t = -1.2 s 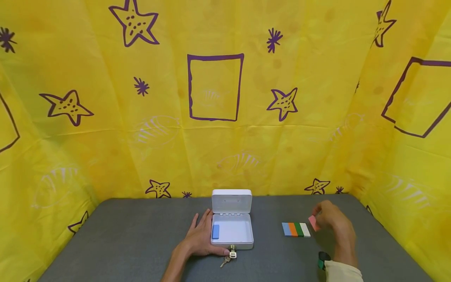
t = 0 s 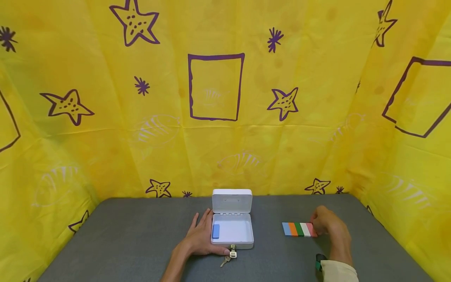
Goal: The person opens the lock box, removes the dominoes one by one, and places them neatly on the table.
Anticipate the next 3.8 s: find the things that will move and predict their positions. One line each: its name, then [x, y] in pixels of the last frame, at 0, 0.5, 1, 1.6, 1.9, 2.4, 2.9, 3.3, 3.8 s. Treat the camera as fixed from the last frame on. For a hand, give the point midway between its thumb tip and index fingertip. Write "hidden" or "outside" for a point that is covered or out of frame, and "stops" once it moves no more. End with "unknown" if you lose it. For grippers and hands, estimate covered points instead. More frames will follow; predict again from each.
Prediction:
right hand: [314, 228] [317, 224] [316, 227] [275, 216] [242, 220] [217, 233] [215, 234] [217, 233] [221, 227]

